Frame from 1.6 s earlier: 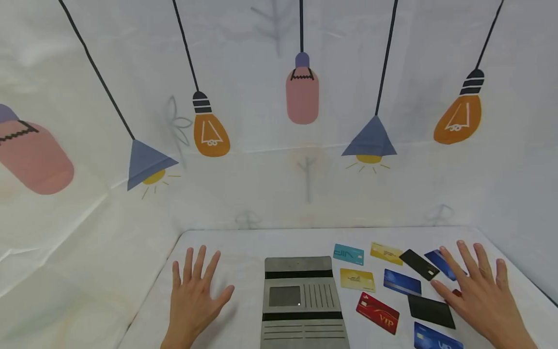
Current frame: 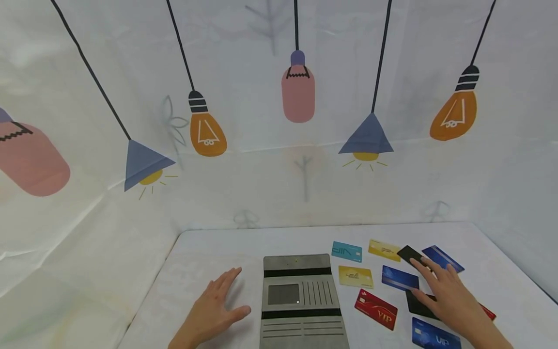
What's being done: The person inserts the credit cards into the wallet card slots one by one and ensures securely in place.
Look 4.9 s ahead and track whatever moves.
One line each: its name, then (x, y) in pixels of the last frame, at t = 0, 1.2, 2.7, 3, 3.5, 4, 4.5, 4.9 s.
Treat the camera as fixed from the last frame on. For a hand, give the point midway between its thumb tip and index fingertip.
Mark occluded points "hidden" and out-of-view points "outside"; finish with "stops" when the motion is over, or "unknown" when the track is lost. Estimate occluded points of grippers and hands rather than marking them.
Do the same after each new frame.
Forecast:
red VIP card: (377, 309) (377, 309) (373, 308) (373, 308) (371, 306) (369, 302) (368, 296) (345, 286)
left hand: (244, 292) (265, 318) (269, 326) (269, 326) unknown
right hand: (416, 282) (378, 316) (379, 319) (376, 317) (374, 310) (371, 303) (372, 296) (350, 285)

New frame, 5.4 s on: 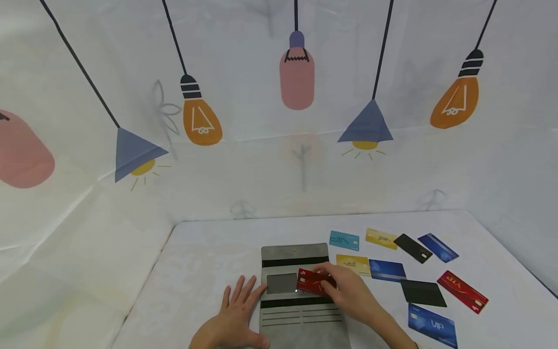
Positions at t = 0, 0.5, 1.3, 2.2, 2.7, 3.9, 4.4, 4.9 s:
red VIP card: (316, 283) (293, 284) (280, 300) (281, 301) stops
right hand: (318, 281) (295, 281) (280, 298) (279, 303) (279, 305) (282, 308) stops

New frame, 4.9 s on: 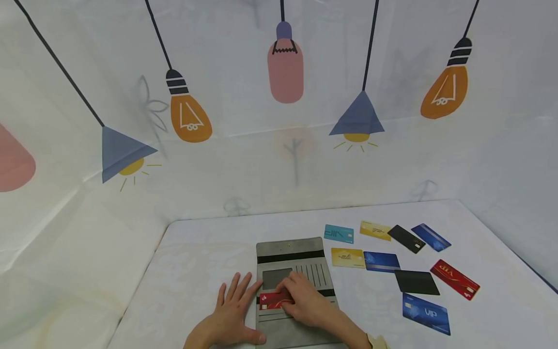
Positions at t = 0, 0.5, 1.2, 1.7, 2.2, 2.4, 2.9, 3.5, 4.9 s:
right hand: (279, 304) (279, 309) (280, 311) (280, 312) (283, 304) (291, 291) (320, 261) (345, 247) (355, 258)

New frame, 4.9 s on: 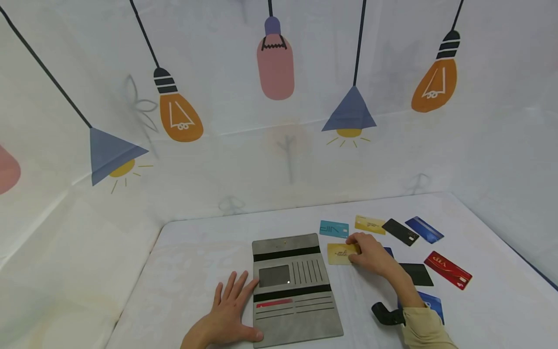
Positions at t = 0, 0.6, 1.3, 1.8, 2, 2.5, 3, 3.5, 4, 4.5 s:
gold VIP card: (344, 254) (344, 253) (341, 248) (331, 243) (326, 246) (310, 257) (299, 264) (282, 282) (274, 292) (274, 297)
right hand: (350, 253) (352, 252) (353, 246) (343, 243) (337, 245) (319, 255) (307, 264) (290, 281) (281, 291) (280, 295)

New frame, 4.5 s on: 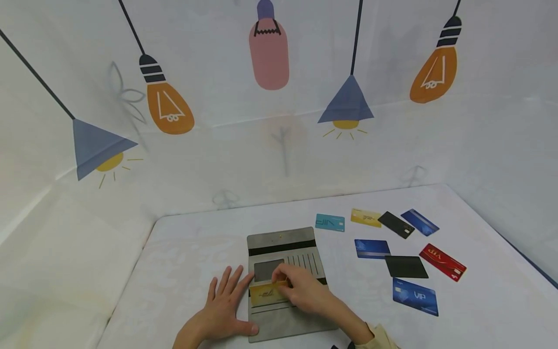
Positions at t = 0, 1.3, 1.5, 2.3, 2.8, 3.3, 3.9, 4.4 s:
right hand: (275, 290) (274, 291) (274, 291) (274, 295) (274, 298) (270, 305) (269, 311) (269, 313)

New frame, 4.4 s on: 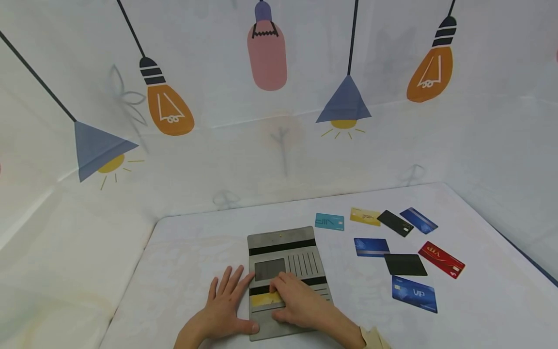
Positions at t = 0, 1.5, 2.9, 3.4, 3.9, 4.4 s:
right hand: (270, 312) (275, 308) (391, 204) (427, 209) (431, 225) (430, 227)

